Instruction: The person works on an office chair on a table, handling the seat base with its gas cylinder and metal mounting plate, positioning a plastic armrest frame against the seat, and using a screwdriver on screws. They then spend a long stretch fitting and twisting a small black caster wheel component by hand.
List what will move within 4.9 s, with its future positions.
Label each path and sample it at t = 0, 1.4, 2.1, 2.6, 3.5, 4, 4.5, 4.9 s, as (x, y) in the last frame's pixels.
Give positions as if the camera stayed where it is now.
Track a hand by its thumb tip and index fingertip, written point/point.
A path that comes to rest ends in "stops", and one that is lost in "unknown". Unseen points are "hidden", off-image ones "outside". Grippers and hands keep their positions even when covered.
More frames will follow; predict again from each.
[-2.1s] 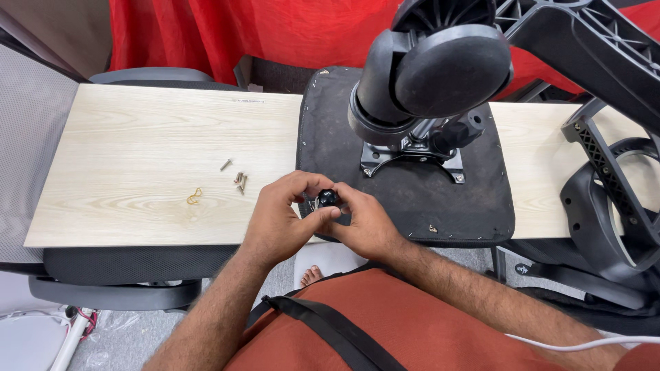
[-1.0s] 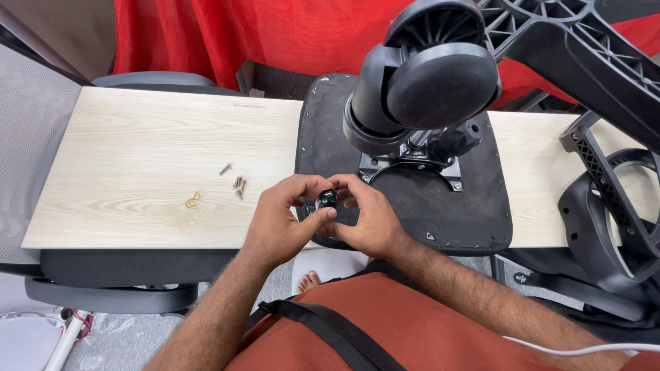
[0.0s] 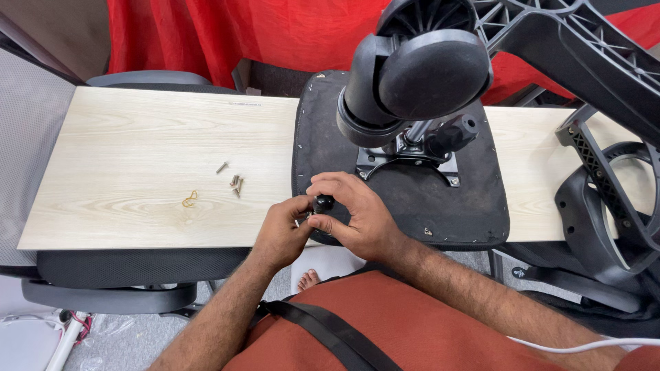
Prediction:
right hand: (311, 222)/(309, 191) (316, 216)/(310, 184) (313, 216)/(317, 194) (323, 218)/(309, 174) (325, 214)/(310, 190) (313, 217)/(314, 197) (325, 215)/(312, 194) (312, 219)/(318, 190)

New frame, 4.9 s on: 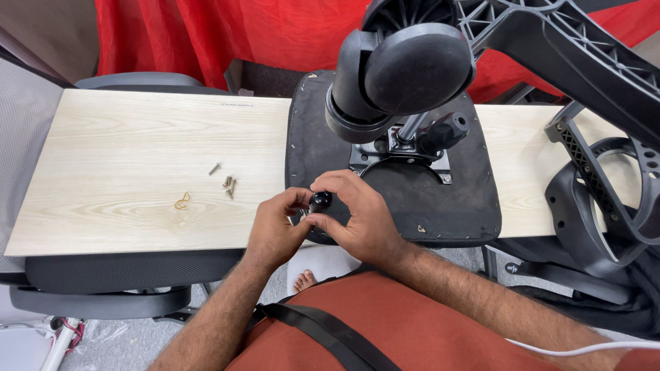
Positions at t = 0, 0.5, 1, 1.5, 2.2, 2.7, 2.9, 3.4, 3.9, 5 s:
left hand: (318, 216)/(315, 201) (315, 220)/(314, 201) (316, 218)/(311, 199) (314, 220)/(314, 192) (317, 215)/(313, 202) (314, 220)/(313, 171) (318, 209)/(315, 175) (326, 204)/(317, 188) (346, 206)/(326, 192) (342, 197)/(326, 183)
right hand: (309, 219)/(314, 190) (317, 215)/(304, 193) (307, 220)/(310, 187) (322, 212)/(307, 191) (310, 222)/(311, 190) (323, 214)/(313, 198) (326, 209)/(321, 185) (328, 223)/(325, 184) (328, 221)/(320, 190) (334, 218)/(322, 186)

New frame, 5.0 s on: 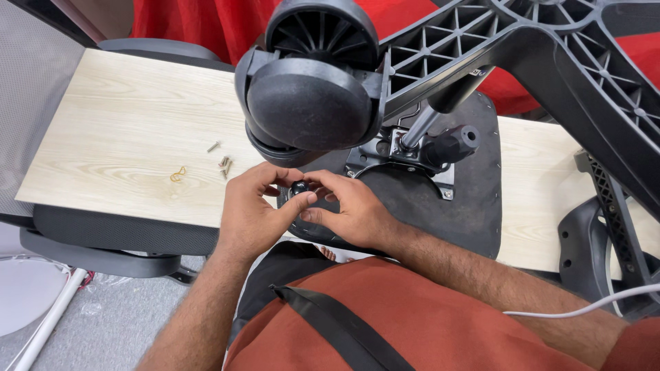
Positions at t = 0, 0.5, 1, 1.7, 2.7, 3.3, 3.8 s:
black five-star chair base with casters: (544, 19) (544, 19) (544, 19) (544, 19) (544, 19) (544, 19) outside
left hand: (313, 197)/(300, 179) (319, 204)/(291, 190) (300, 201)/(307, 175) (310, 201)/(290, 183) (310, 204)/(289, 186) (301, 199)/(298, 173) (350, 211)/(334, 173)
right hand: (300, 217)/(297, 182) (297, 214)/(297, 185) (300, 205)/(295, 180) (297, 204)/(298, 182) (294, 209)/(291, 180) (293, 206)/(289, 186) (289, 211)/(280, 183)

